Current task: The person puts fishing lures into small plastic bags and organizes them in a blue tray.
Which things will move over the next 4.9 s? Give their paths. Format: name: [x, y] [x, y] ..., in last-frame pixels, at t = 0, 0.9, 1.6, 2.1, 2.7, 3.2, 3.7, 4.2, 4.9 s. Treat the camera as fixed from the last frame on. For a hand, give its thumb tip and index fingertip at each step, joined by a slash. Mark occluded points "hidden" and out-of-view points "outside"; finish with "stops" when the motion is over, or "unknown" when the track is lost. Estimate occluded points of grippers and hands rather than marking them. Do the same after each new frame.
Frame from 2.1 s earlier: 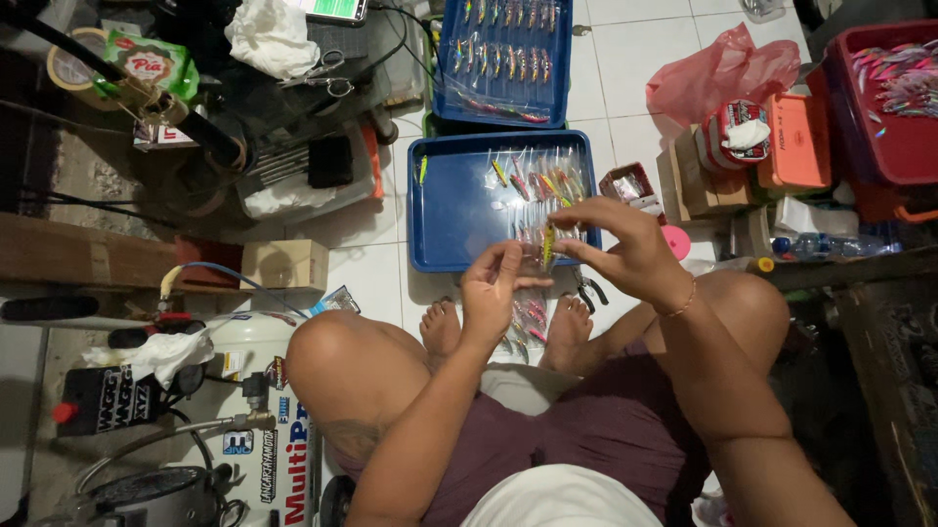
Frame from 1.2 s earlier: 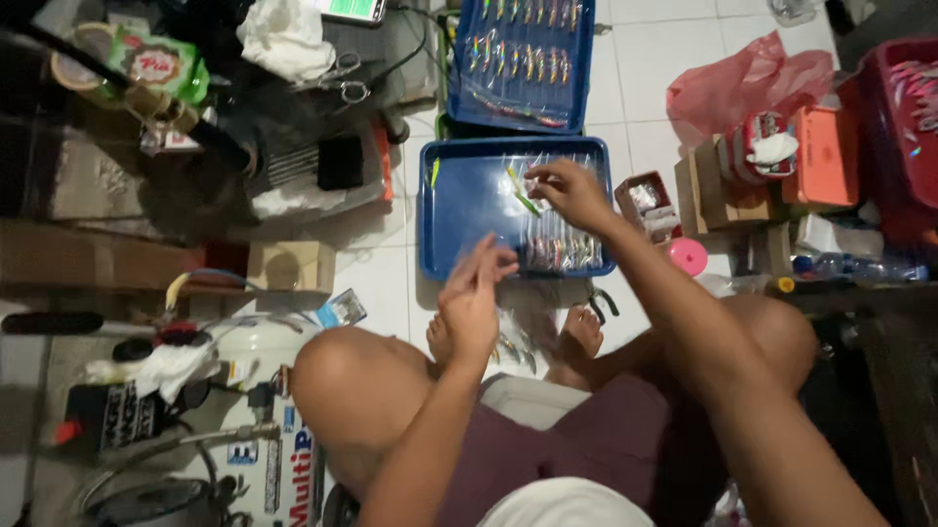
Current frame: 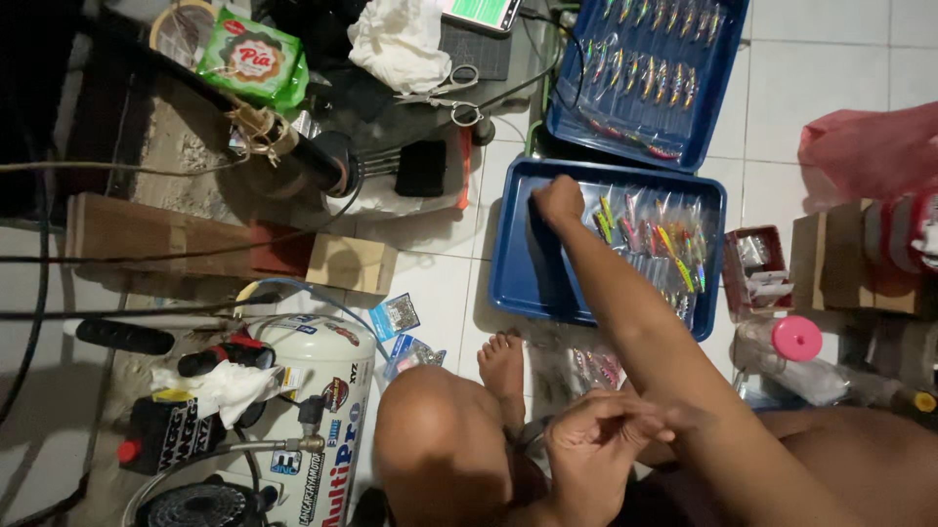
yellow-green lure with orange belly: hidden [704, 299] [748, 502] [698, 457] [643, 385] [642, 391] [636, 402] [627, 382] [589, 241]
small clear plastic bag: hidden [588, 373] [651, 395] [660, 423] [636, 384] [636, 387] [633, 395] [630, 380] [587, 240]
left hand: [655, 412]/[654, 411] [605, 364]/[596, 354] [650, 398]/[648, 389] [642, 401]/[650, 395] [595, 352]/[606, 341] [600, 357]/[614, 346] [607, 361]/[617, 349] [635, 379]/[625, 350] [562, 343]/[530, 310]
right hand: [539, 190]/[548, 194] [711, 266]/[733, 247] [751, 450]/[755, 456] [711, 422]/[712, 414] [677, 395]/[663, 367] [672, 395]/[669, 338] [676, 397]/[647, 369] [677, 397]/[636, 381] [600, 230]/[594, 222]

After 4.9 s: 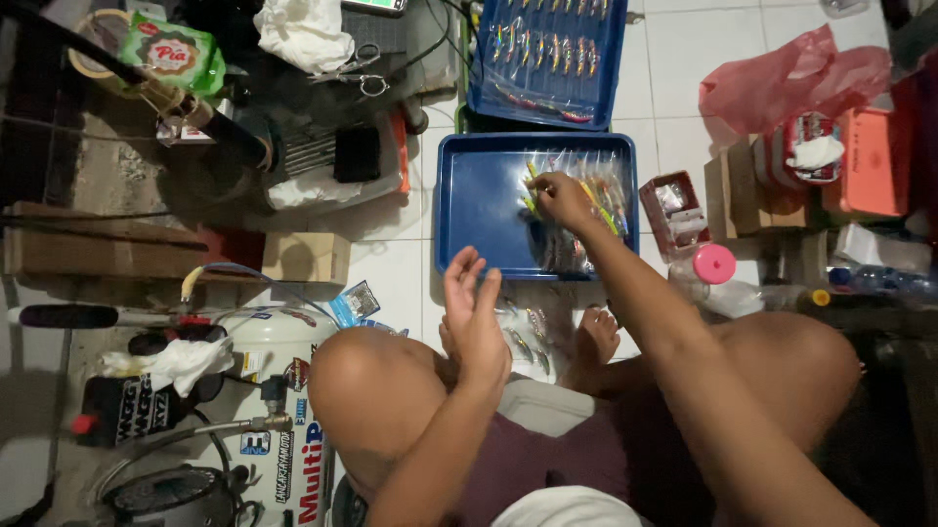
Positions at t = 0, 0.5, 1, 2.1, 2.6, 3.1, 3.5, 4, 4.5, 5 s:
bunch of bagged silver-yellow lures: [528, 348] [528, 348] [528, 348] [523, 339] [531, 335] [524, 336] [515, 330] [508, 326] [534, 296] [512, 236]
left hand: [498, 273]/[467, 251] [479, 275]/[451, 252] [489, 280]/[462, 271] [523, 349]/[499, 340] [546, 348]/[527, 343] [530, 340]/[521, 333] [520, 333]/[510, 326] [513, 328]/[501, 320] [549, 283]/[521, 281] [528, 234]/[515, 237]
right hand: [538, 193]/[531, 186] [529, 216]/[527, 205] [559, 347]/[570, 328] [547, 355]/[560, 360] [544, 357]/[551, 355] [548, 336]/[562, 319] [549, 345]/[557, 324] [547, 350]/[557, 344] [549, 311]/[559, 286] [560, 283]/[564, 268]

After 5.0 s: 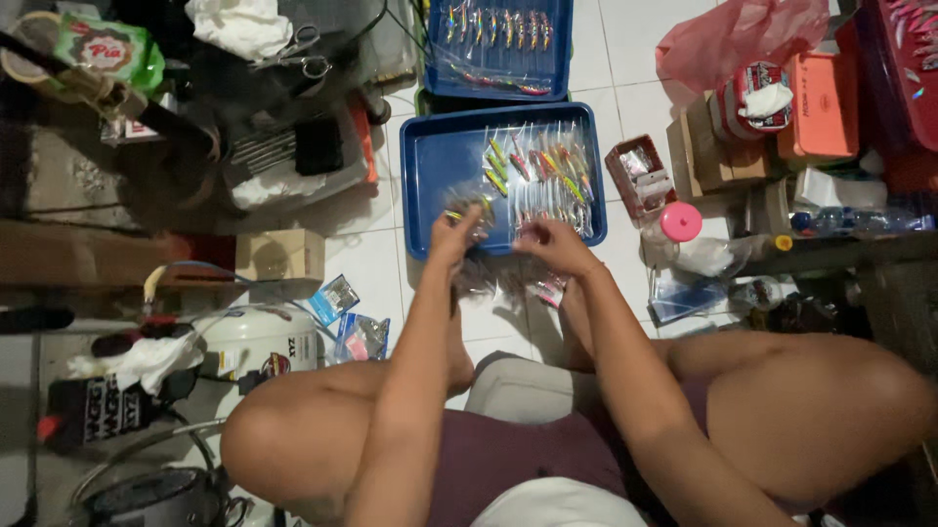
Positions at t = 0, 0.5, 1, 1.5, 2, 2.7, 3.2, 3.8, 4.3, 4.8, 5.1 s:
bunch of bagged silver-yellow lures: [467, 208] [446, 155] [452, 137] [442, 136] [444, 146] stops
bunch of bagged pink lures: [545, 290] [545, 290] [545, 290] [545, 290] [545, 290] [540, 286] [530, 286] [529, 297] [524, 264] [514, 241] [456, 199]
left hand: [480, 203]/[470, 208] [456, 152]/[438, 154] [476, 148]/[446, 114] [454, 150]/[433, 129] [516, 292]/[507, 289] [507, 273]/[504, 281] [505, 274]/[499, 281] [512, 284]/[509, 284] [501, 252]/[503, 256] [529, 242]/[516, 234] [472, 190]/[451, 184]
right hand: [516, 248]/[520, 234] [549, 275]/[555, 265] [543, 271]/[561, 265] [538, 270]/[561, 259] [549, 277]/[557, 266] [540, 282]/[551, 283] [551, 280]/[562, 281] [529, 316]/[537, 303] [515, 279]/[526, 260] [509, 262]/[518, 222] [509, 243]/[519, 227]

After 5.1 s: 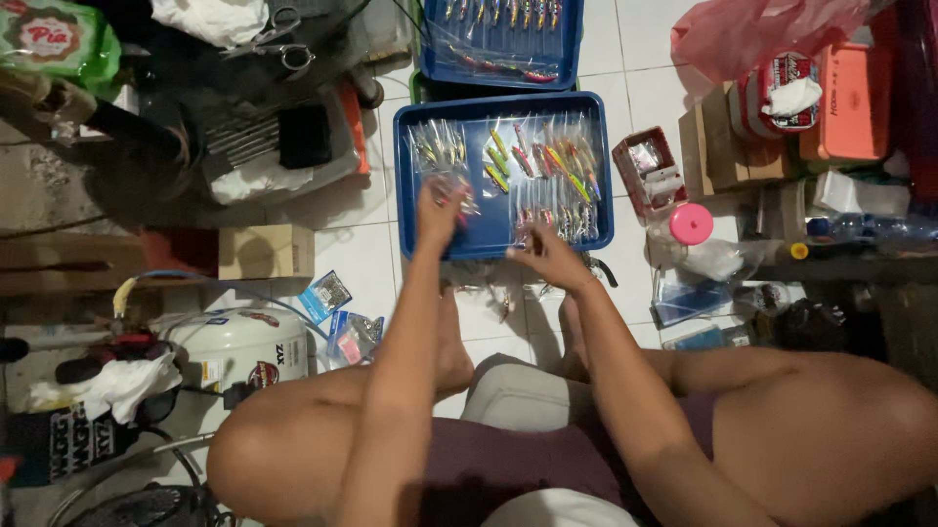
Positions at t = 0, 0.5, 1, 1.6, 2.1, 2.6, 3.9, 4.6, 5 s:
bunch of bagged pink lures: [453, 198] [442, 174] [446, 175] [441, 182] stops
bagged red striped lure: hidden [508, 301] [508, 301] [518, 288] [528, 275] [441, 199] hidden hidden hidden
bunch of bagged silver-green lures: hidden hidden [560, 286] [560, 272] [555, 269] [551, 266] [552, 358] [557, 356] [558, 368]
left hand: [470, 191]/[448, 183] [451, 178]/[410, 146] [460, 194]/[447, 181] [513, 296]/[508, 285] [543, 279]/[536, 269] [446, 201]/[417, 177] [550, 339]/[560, 342] [551, 343]/[551, 348] [592, 375]/[580, 352]
right hand: [509, 252]/[519, 233] [546, 291]/[558, 294] [564, 281]/[567, 274] [554, 278]/[560, 288] [557, 260]/[568, 253] [550, 257]/[559, 255] [556, 379]/[574, 333] [583, 334]/[591, 322] [570, 346]/[587, 337]

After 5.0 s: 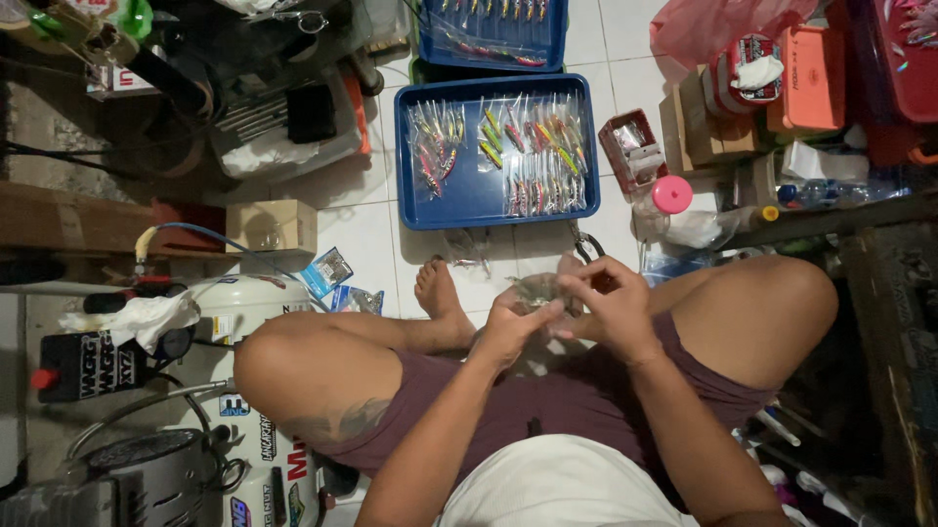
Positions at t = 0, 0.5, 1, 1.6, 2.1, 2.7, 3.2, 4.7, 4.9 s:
bunch of bagged silver-green lures: [542, 299] [538, 285] [481, 199] [482, 193] stops
bagged red and silver lures: [467, 252] [467, 252] [467, 252] [467, 252] [467, 252] hidden hidden [445, 188] [442, 189]
left hand: [573, 301]/[562, 286] [524, 262]/[522, 262] [472, 179]/[467, 179] [480, 186]/[458, 165] [456, 243]/[453, 264] [456, 236]/[442, 236] [442, 213]/[430, 219] [443, 199]/[430, 174] [433, 195]/[417, 169]
right hand: [553, 282]/[568, 274] [535, 267]/[549, 251] [484, 180]/[491, 172] [489, 165]/[493, 145] [484, 249]/[500, 249] [504, 259]/[507, 262] [496, 245]/[499, 247] [453, 186]/[453, 159] [454, 195]/[448, 172]

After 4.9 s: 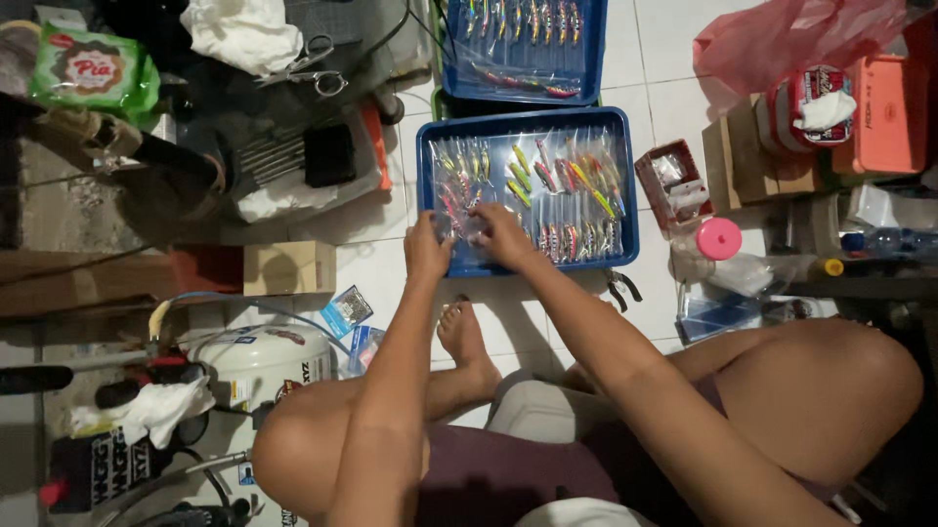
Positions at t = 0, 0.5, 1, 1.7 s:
blue plastic tray: [526, 192] [519, 190] [544, 185] [576, 1]
left hand: [451, 240]/[435, 213] [423, 235]/[418, 235] [430, 226]/[429, 221] [453, 258]/[460, 233]
right hand: [473, 239]/[468, 215] [625, 199]/[648, 193] [650, 210]/[658, 217] [688, 30]/[678, 46]

